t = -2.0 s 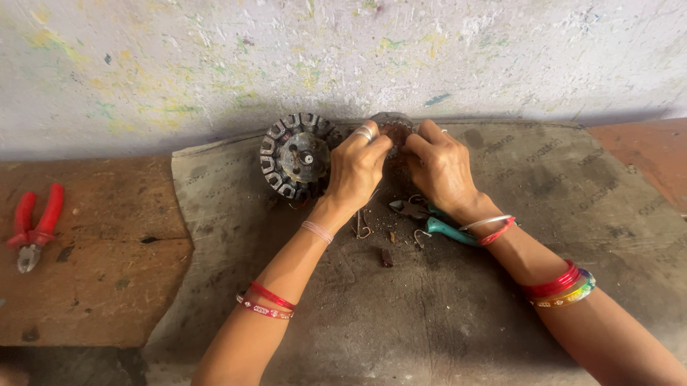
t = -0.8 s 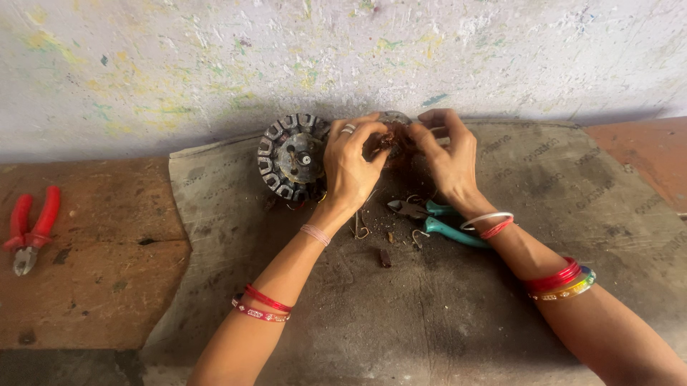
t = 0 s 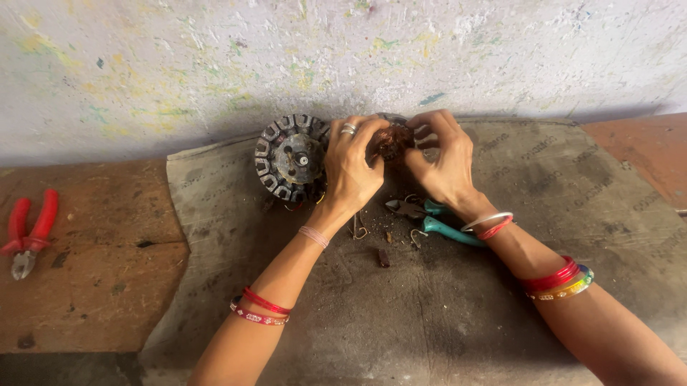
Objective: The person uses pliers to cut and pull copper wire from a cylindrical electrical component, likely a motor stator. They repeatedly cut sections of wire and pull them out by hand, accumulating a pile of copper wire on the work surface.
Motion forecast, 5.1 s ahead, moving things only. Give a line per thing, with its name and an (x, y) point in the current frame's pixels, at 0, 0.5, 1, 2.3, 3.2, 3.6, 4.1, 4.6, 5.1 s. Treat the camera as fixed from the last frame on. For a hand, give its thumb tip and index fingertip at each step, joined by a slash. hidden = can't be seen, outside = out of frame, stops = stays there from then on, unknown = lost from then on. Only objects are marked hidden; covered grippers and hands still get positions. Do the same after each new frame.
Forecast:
left hand: (376, 157)/(384, 125) (382, 160)/(390, 127) (377, 153)/(394, 153) (393, 149)/(394, 145) (377, 144)/(382, 129) (378, 132)/(372, 110) (384, 138)/(372, 109) (395, 149)/(376, 113) (394, 148)/(382, 113)
right hand: (414, 150)/(413, 126) (404, 150)/(404, 136) (421, 127)/(422, 121) (427, 118)/(424, 113) (410, 133)/(412, 102) (397, 135)/(414, 105) (402, 152)/(404, 117) (421, 137)/(419, 104) (404, 174)/(400, 177)

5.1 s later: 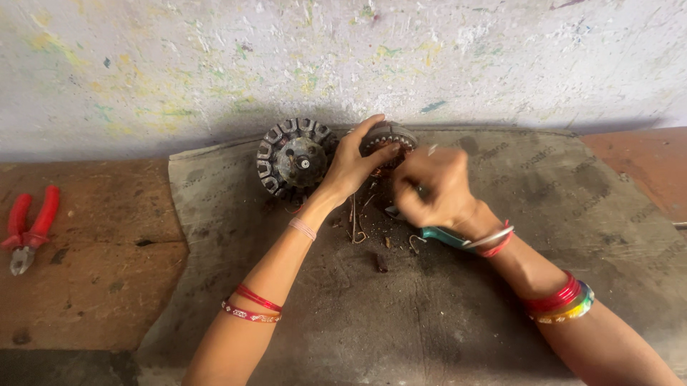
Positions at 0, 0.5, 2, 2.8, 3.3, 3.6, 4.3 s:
small stator with copper windings: (389, 146) (391, 154) (378, 163) (378, 163) (378, 163) (382, 164) (387, 170)
orange-handled screwdriver: (354, 206) (357, 214) (380, 118) (358, 140) (425, 110) (480, 94) (471, 117)
left hand: (396, 153)/(384, 118) (383, 130)/(368, 105) (357, 129)/(351, 131) (343, 139)/(332, 146) (381, 141)/(382, 125) (390, 168)/(387, 136) (381, 136)/(383, 136)
right hand: (406, 178)/(401, 182) (378, 206)/(356, 201) (516, 97)/(496, 87) (468, 110)/(459, 101) (436, 123)/(428, 125) (479, 100)/(467, 89) (535, 102)/(522, 91)

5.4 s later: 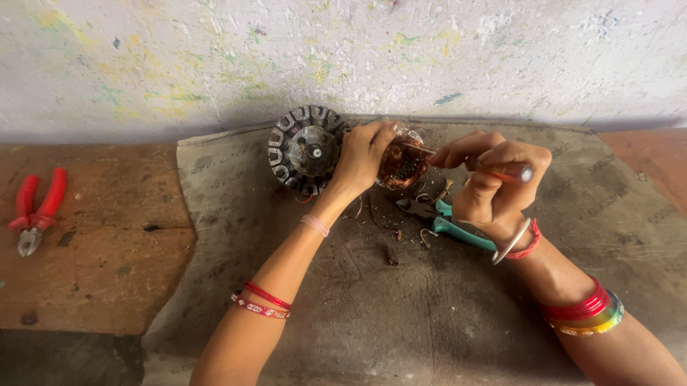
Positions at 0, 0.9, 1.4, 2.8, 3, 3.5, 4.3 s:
orange-handled screwdriver: (462, 160) (463, 118) (418, 121) (436, 188) (452, 205) (458, 199) (483, 186)
left hand: (395, 124)/(391, 136) (400, 126)/(400, 124) (405, 126)/(409, 138) (411, 129)/(413, 140) (412, 129)/(412, 138) (408, 131)/(408, 140) (410, 137)/(411, 136)
right hand: (479, 186)/(493, 154) (480, 115)/(461, 101) (422, 85)/(414, 106) (448, 215)/(439, 204) (461, 226)/(464, 198) (475, 223)/(465, 198) (457, 249)/(460, 201)

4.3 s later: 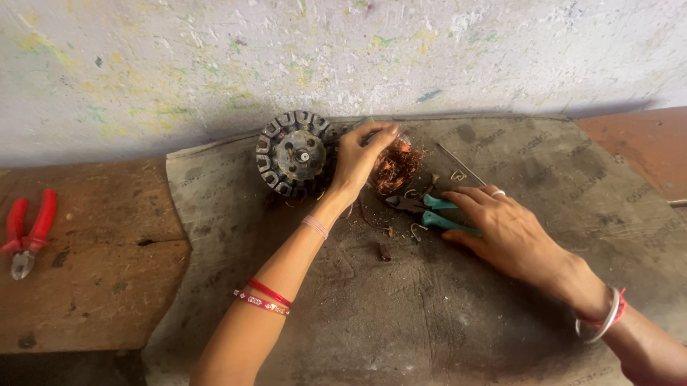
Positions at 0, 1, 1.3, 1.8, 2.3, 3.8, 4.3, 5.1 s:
small stator with copper windings: (394, 163) (391, 156) (391, 155) (377, 142) (373, 138) (375, 145) (365, 143) (377, 144)
teal-handled cutting pliers: (429, 210) (448, 191) (442, 190) (436, 184) (426, 185) (418, 191) (431, 204) (423, 185)
left hand: (394, 134)/(395, 134) (404, 143)/(397, 135) (401, 138)/(391, 130) (379, 122)/(377, 117) (373, 116)/(371, 113) (380, 122)/(378, 117) (358, 111)/(361, 107) (378, 121)/(378, 118)
right hand: (446, 240)/(446, 193) (452, 207)/(481, 221) (444, 207)/(475, 221) (437, 202)/(458, 215) (425, 200)/(444, 210) (407, 225)/(424, 213) (421, 221)/(425, 212) (421, 199)/(440, 209)

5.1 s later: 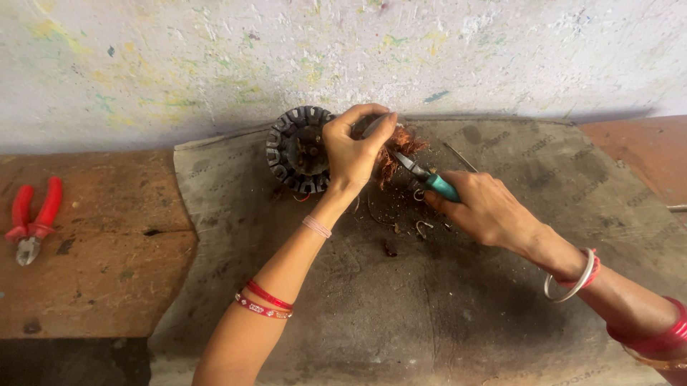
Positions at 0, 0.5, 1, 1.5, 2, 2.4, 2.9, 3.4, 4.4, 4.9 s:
small stator with copper windings: (390, 140) (388, 140) (397, 145) (392, 140) (395, 141) (393, 144) (399, 156) (405, 172) (410, 157) (405, 161)
teal-handled cutting pliers: (435, 182) (433, 185) (437, 195) (436, 191) (438, 200) (433, 201) (448, 205) (447, 216) stops
left hand: (392, 118)/(391, 115) (396, 122)/(395, 118) (390, 120)/(391, 111) (395, 121)/(395, 117) (400, 129)/(403, 119) (398, 130)/(400, 122) (397, 126)/(396, 123) (403, 135)/(411, 143) (410, 160)/(404, 137) (400, 156)/(401, 148)
right hand: (431, 196)/(450, 207) (429, 199)/(448, 217) (437, 197)/(433, 226) (428, 201)/(443, 221) (430, 211)/(434, 226) (419, 229)/(442, 233) (440, 224)/(467, 204) (426, 181)/(418, 153) (415, 160)/(415, 138) (420, 144)/(417, 132)

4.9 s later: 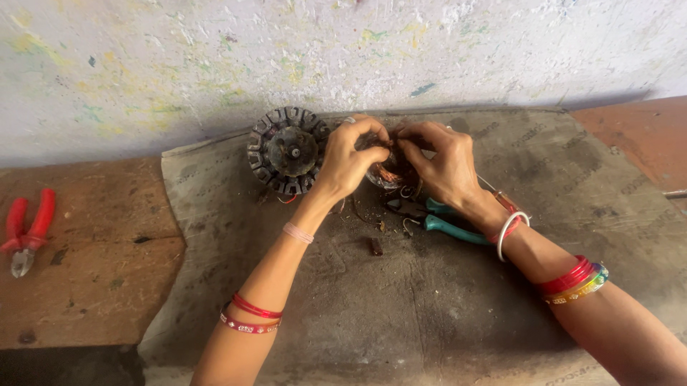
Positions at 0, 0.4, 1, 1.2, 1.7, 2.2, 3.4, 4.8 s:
small stator with copper windings: (391, 160) (391, 160) (391, 162) (390, 160) (403, 157) (410, 157) stops
left hand: (385, 155)/(387, 147) (387, 155)/(385, 146) (394, 156)/(386, 150) (390, 159)/(385, 152) (405, 163)/(396, 155) (406, 166)/(397, 157) (410, 166)/(401, 157) (405, 168)/(406, 163)
right hand: (406, 142)/(402, 130) (400, 143)/(397, 129) (401, 148)/(395, 136) (408, 147)/(395, 137) (421, 140)/(415, 128) (412, 151)/(429, 94) (416, 140)/(425, 102) (425, 133)/(428, 104)

